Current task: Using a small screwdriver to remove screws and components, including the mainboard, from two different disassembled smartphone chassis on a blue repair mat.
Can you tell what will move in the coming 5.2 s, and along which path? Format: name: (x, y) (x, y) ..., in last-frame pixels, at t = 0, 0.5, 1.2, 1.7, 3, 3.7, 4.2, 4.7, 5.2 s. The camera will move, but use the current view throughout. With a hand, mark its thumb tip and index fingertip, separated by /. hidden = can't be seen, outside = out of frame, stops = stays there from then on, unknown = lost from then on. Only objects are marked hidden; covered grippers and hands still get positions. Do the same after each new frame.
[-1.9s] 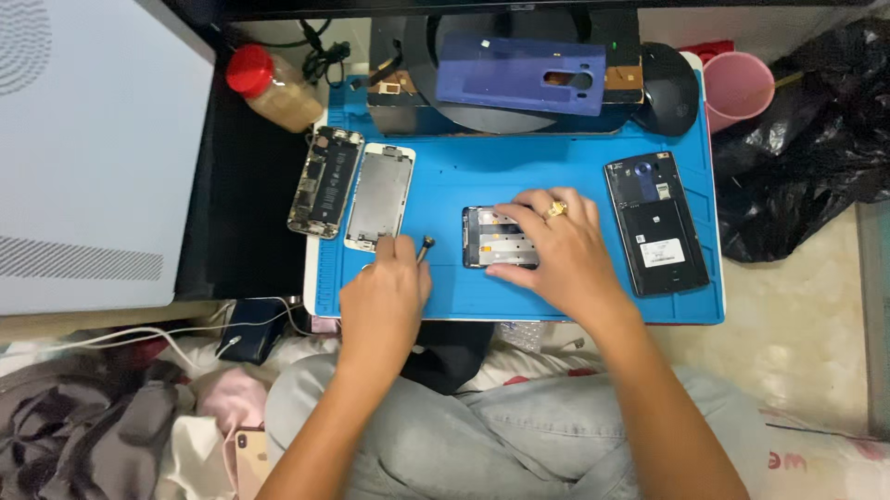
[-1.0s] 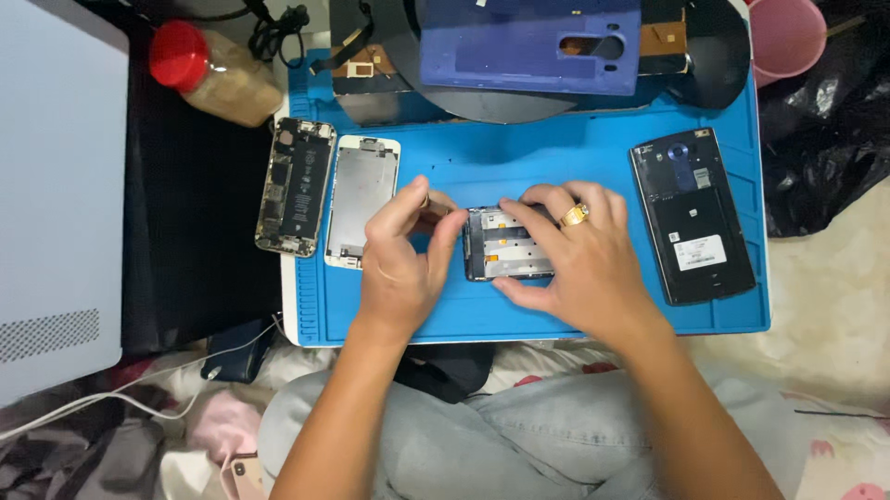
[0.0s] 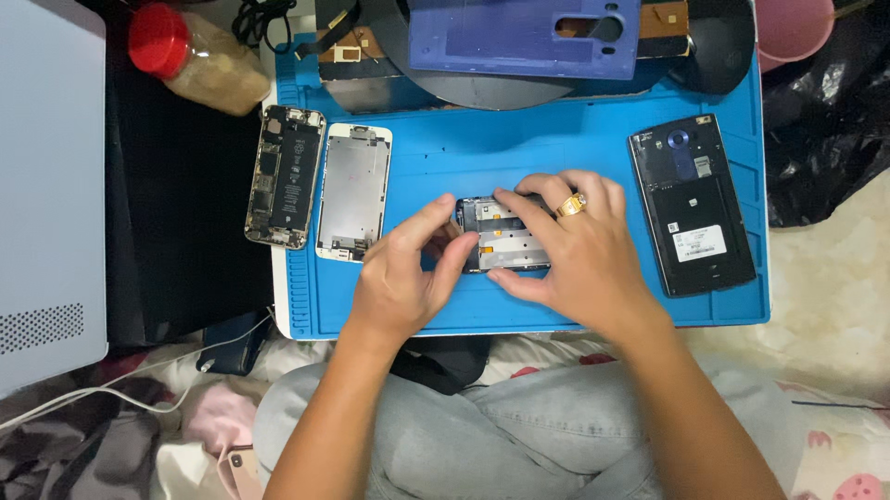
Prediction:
small gold screwdriver: (451, 226) (454, 232) (459, 240) (452, 237) hidden (463, 243) (464, 245) (463, 243) (437, 219)
left hand: (471, 233)/(450, 198) (481, 258)/(499, 244) (483, 250)/(475, 218) (486, 235)/(456, 210) (479, 259)/(477, 245) (477, 249)/(479, 210) (469, 251)/(484, 208) (468, 251)/(483, 211) (452, 240)/(420, 175)

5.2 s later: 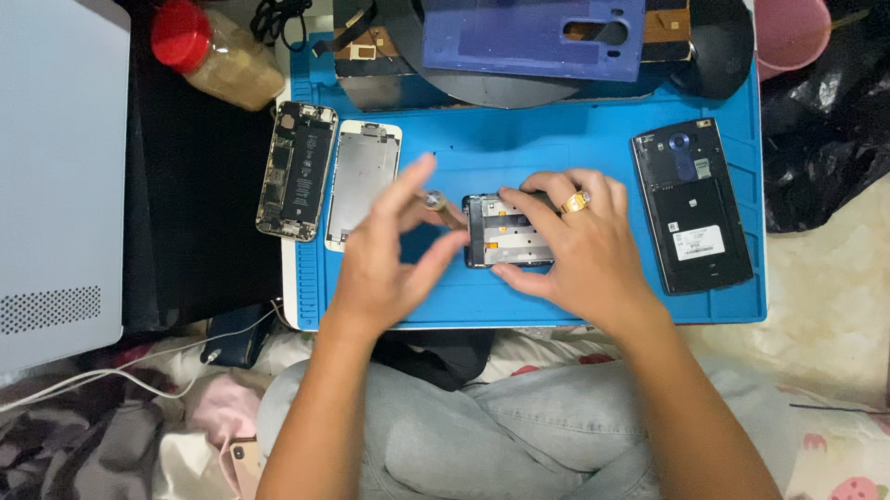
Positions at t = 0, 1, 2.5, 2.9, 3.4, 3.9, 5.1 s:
small gold screwdriver: (446, 212) (367, 199) hidden (467, 216) (466, 220) (468, 224) (425, 205)
left hand: (460, 233)/(432, 169) (397, 194)/(380, 180) (484, 239)/(497, 211) (469, 231)/(474, 191) (468, 229)/(481, 185) (470, 237)/(475, 193) (450, 221)/(410, 153)

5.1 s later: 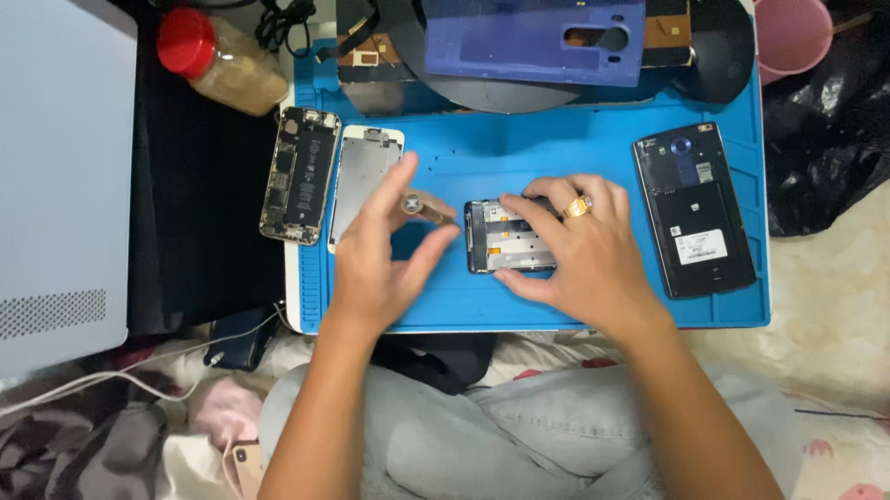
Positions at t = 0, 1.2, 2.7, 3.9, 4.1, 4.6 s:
small gold screwdriver: (430, 210) (387, 187) (442, 201) (314, 161) (350, 172) (443, 200)
small black speaker module: (477, 237) (477, 237) (475, 238) (380, 190) stops
left hand: (454, 225)/(415, 159) (413, 190)/(388, 150) (488, 235)/(448, 243) (366, 172)/(354, 179) (392, 186)/(389, 176) (471, 223)/(482, 213)
right hand: (502, 266)/(505, 207) (504, 274)/(502, 218) (500, 284)/(507, 224) (513, 291)/(515, 214) (538, 286)/(526, 208) (541, 280)/(522, 215)

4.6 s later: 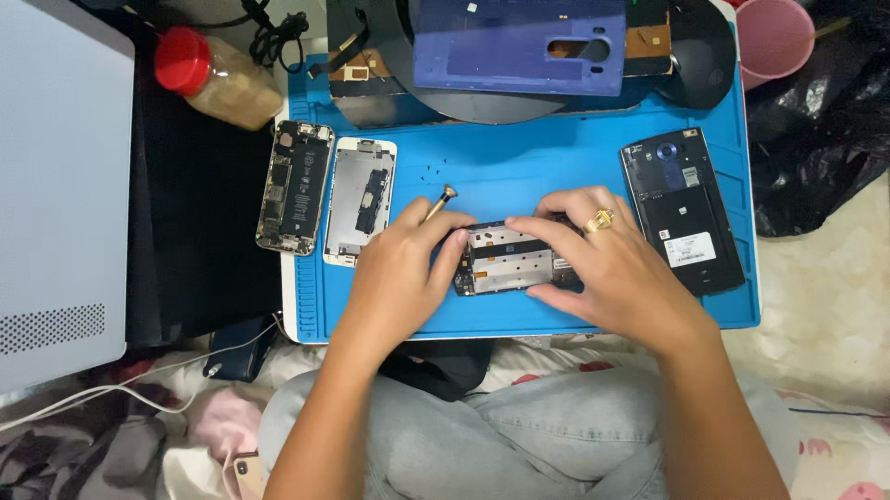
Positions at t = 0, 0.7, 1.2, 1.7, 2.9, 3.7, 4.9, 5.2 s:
small gold screwdriver: (435, 210) (406, 195) (365, 191) (388, 213) (439, 214) (444, 208) (448, 212) (450, 216)
phone chassis with silver plate and mainboard: (527, 254) (533, 191) (544, 236) (518, 259) (524, 270) stops
left hand: (463, 232)/(474, 221) (436, 217)/(453, 208) (373, 206)/(386, 144) (406, 212)/(356, 175) (455, 225)/(436, 186) (447, 222)/(452, 172) (446, 223)/(456, 176) (443, 225)/(460, 181)
right hand: (533, 286)/(512, 223) (537, 242)/(600, 144) (580, 210)/(567, 169) (496, 308)/(507, 211) (510, 307)/(491, 229) stops

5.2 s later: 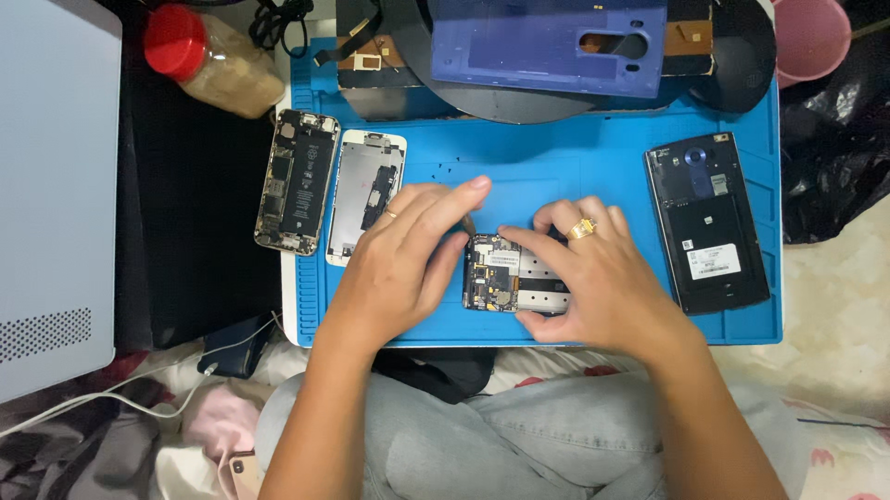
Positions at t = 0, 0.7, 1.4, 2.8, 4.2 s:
small gold screwdriver: (467, 222) (466, 217) (407, 183) (444, 226) (473, 249)
left hand: (459, 231)/(481, 186) (466, 231)/(473, 182) (426, 182)/(421, 181) (464, 247)/(442, 188) (486, 267)/(501, 205)

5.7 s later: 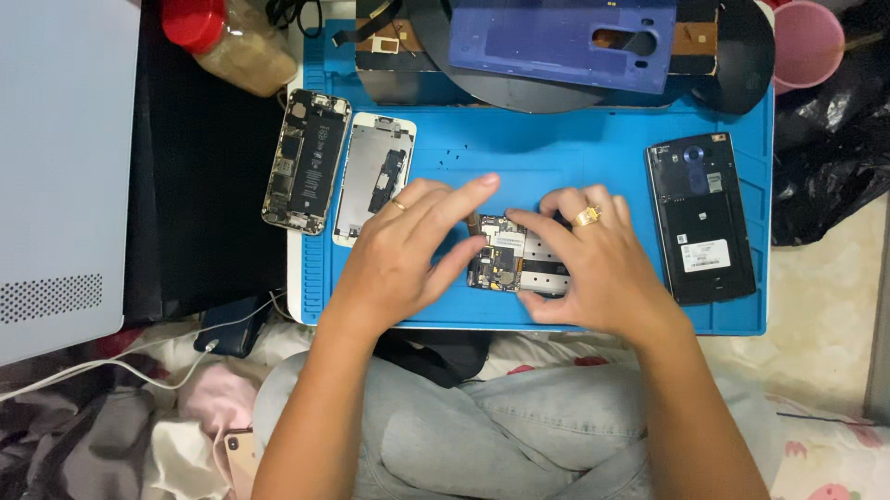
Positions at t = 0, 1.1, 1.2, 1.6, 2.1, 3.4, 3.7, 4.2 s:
small gold screwdriver: (473, 218) (424, 186) (425, 187) (408, 231) (466, 242) (483, 254) stops
phone chassis with silver plate and mainboard: (538, 258) (536, 275) stops
left hand: (480, 235)/(494, 179) (440, 183)/(438, 183) (441, 185)/(435, 184) (435, 236)/(423, 223) (476, 268)/(470, 206) (481, 264)/(504, 223) stops

